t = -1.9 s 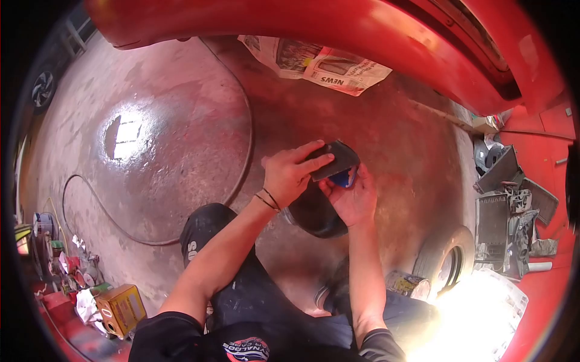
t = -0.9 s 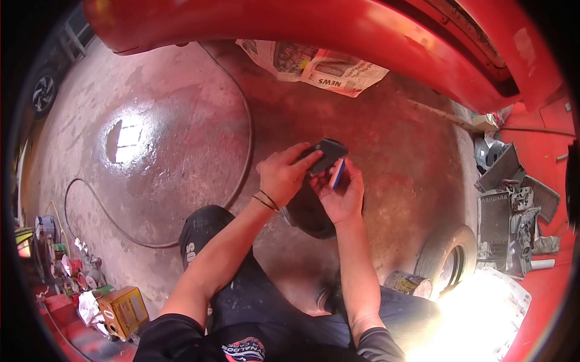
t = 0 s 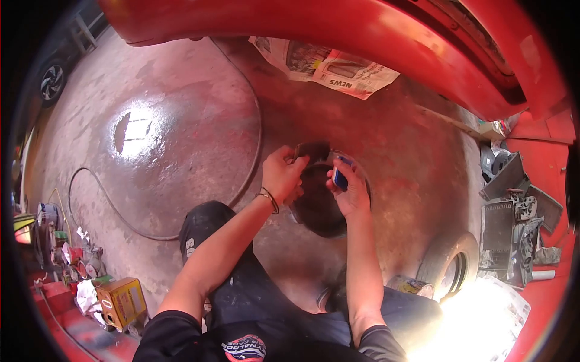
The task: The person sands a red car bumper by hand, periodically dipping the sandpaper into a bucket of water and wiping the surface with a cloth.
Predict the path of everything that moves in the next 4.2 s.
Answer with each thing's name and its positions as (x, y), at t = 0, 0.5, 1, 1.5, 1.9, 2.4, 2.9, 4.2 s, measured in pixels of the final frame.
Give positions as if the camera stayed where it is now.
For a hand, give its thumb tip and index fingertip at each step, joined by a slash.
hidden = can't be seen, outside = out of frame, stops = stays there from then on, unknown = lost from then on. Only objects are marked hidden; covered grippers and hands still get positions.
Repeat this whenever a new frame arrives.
dark sandpaper sheet: (314, 151) (315, 162) (309, 154) (313, 159) (314, 163) hidden hidden hidden
blue sanding block: (342, 173) (329, 161) (320, 155) (322, 151) hidden hidden hidden hidden
dark round water bucket: (326, 196) (326, 196) (326, 196) (326, 196) (326, 196) (326, 196) (318, 195) (300, 194)
left hand: (305, 159)/(301, 162) (316, 179)/(316, 153) (308, 174)/(318, 145) (299, 161)/(311, 180) (310, 160)/(311, 158) (300, 182)/(287, 171) (285, 174)/(277, 176) (273, 164)/(258, 166)
right hand: (341, 159)/(342, 160) (319, 162)/(338, 143) (313, 163)/(328, 150) (318, 161)/(330, 150) (305, 167)/(318, 156) (323, 202)/(325, 192) (311, 208)/(315, 201) unknown

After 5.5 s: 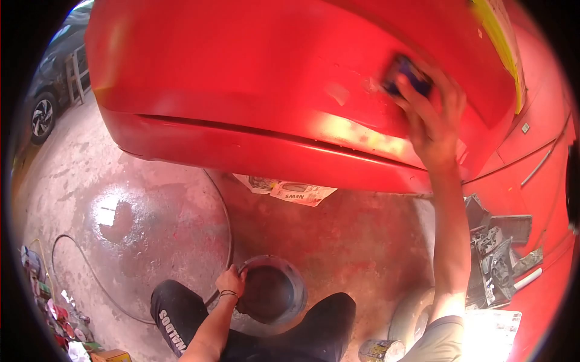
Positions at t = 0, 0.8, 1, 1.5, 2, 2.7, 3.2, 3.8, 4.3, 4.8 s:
dark sandpaper sheet: (397, 72) (352, 90) (350, 99) (367, 94) (367, 119) (336, 107) (338, 106) (286, 110) (368, 125) (340, 103)
blue sanding block: (408, 78) (362, 100) (360, 109) (371, 105) (369, 132) (343, 117) (346, 115) (299, 118) (371, 135) (348, 107)
right hand: (402, 101)/(398, 81) (344, 91)/(376, 82) (347, 95)/(377, 91) (360, 87)/(390, 85) (348, 120)/(381, 115) (319, 110)/(349, 94) (319, 111)/(349, 94) (293, 116)/(316, 99) (355, 121)/(380, 118) (331, 100)/(367, 92)

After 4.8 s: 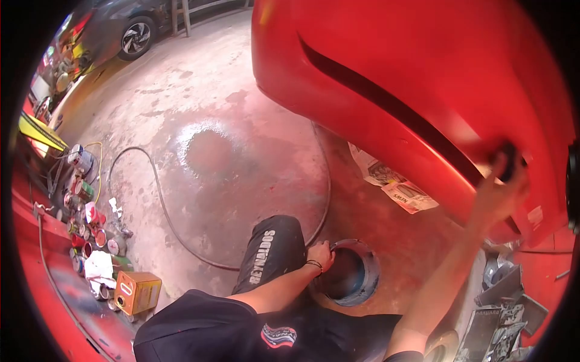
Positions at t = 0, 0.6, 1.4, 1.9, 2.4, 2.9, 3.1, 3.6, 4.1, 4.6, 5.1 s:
dark sandpaper sheet: (507, 158) (499, 154) (520, 158) (534, 156) (524, 164) (510, 150) (540, 163) (523, 162) (509, 154) (504, 160) (503, 159)
blue sanding block: (509, 164) (503, 158) (521, 166) (535, 163) (525, 171) (512, 158) (540, 169) (524, 170) (509, 162) (504, 168) (502, 167)
right hand: (504, 155)/(520, 159) (489, 148)/(512, 144) (516, 156)/(531, 157) (525, 153)/(538, 157) (521, 159)/(533, 160) (513, 151)/(528, 151) (537, 159)/(543, 165) (519, 160)/(533, 162) (502, 156)/(518, 152) (494, 156)/(512, 158) (495, 154)/(513, 155)

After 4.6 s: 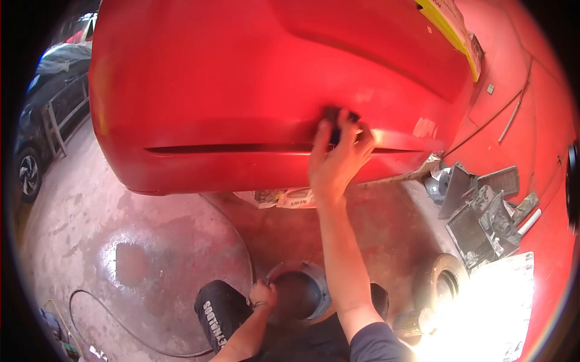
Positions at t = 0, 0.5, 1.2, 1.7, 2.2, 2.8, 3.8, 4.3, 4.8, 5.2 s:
dark sandpaper sheet: (335, 122) (334, 123) (340, 110) (380, 111) (307, 254) hidden (320, 261) (327, 266) (375, 153) (379, 110)
blue sanding block: (341, 129) (338, 130) (347, 115) (386, 117) (312, 263) hidden hidden (325, 256) (373, 145) (379, 106)
pink cloth: hidden hidden hidden hidden (252, 299) (276, 303) (261, 357) stops
left hand: (271, 283)/(264, 285) (271, 284)/(263, 285) (271, 286)/(263, 287) (271, 283)/(264, 284) (255, 275)/(247, 273) (278, 282)/(280, 280) (297, 314)/(292, 298) (331, 272)/(322, 246) (357, 166)/(388, 146) (361, 115)/(389, 108)
right hand: (323, 127)/(343, 114) (324, 124)/(343, 110) (331, 114)/(348, 101) (374, 112)/(388, 104) (311, 244)/(304, 246) (304, 287)/(303, 286) (331, 249)/(317, 256) (337, 251)/(310, 257) (307, 277)/(307, 268) (310, 273)/(310, 263)

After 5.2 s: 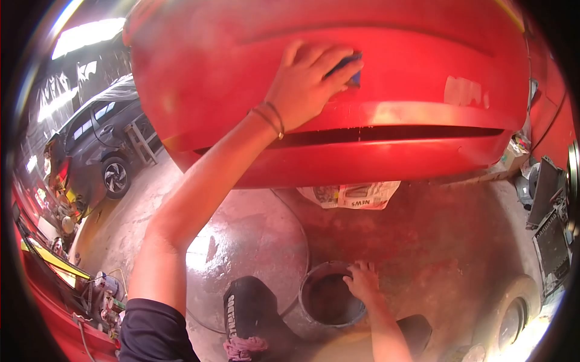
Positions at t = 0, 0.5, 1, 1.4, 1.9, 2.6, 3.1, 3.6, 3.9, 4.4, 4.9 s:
dark sandpaper sheet: (350, 74) (337, 89) (363, 70) (369, 67) (328, 79) (321, 94) (296, 112) (334, 90) (324, 100) (316, 115) (327, 105)
blue sanding block: (347, 70) (333, 83) (361, 64) (367, 62) (326, 74) (319, 88) (294, 107) (330, 85) (321, 96) (315, 112) (325, 100)
left hand: (334, 88)/(357, 67) (325, 93)/(345, 76) (344, 83)/(362, 66) (347, 79)/(368, 61) (322, 87)/(338, 68) (306, 102)/(326, 84) (286, 122)/(303, 103) (313, 105)/(332, 84) (306, 113)/(324, 93) (297, 117)/(320, 104) (307, 114)/(325, 97)

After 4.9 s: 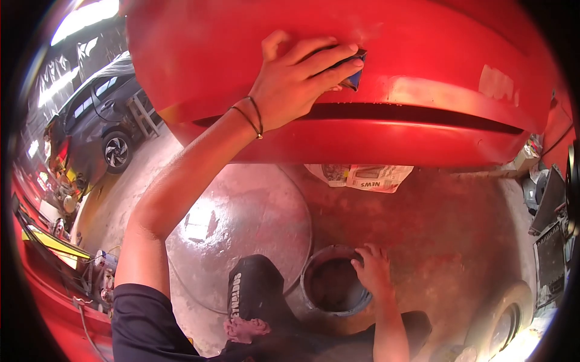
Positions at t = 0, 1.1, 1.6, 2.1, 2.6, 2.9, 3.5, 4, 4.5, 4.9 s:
dark sandpaper sheet: (352, 77) (353, 46) (394, 42) (348, 67) (384, 50) (368, 54) (369, 53) (315, 84) (315, 237) (305, 244)
blue sanding block: (351, 71) (350, 39) (391, 36) (345, 61) (382, 45) (366, 48) (367, 47) (313, 79) (309, 235) (295, 239)
left hand: (327, 85)/(351, 67) (339, 55)/(362, 37) (368, 53)/(393, 36) (334, 79)/(358, 55) (365, 61)/(391, 42) (350, 63)/(375, 45) (345, 64)/(370, 42) (297, 96)/(316, 72) (305, 235)/(315, 224) (282, 235)/(299, 226)
right hand: (354, 263)/(358, 251) (359, 263)/(363, 251) (362, 262)/(367, 250) (357, 262)/(361, 248) (356, 262)/(361, 249) (355, 262)/(360, 249) (356, 260)/(361, 247) (353, 262)/(357, 249) (342, 246)/(331, 245) (331, 251)/(309, 246)

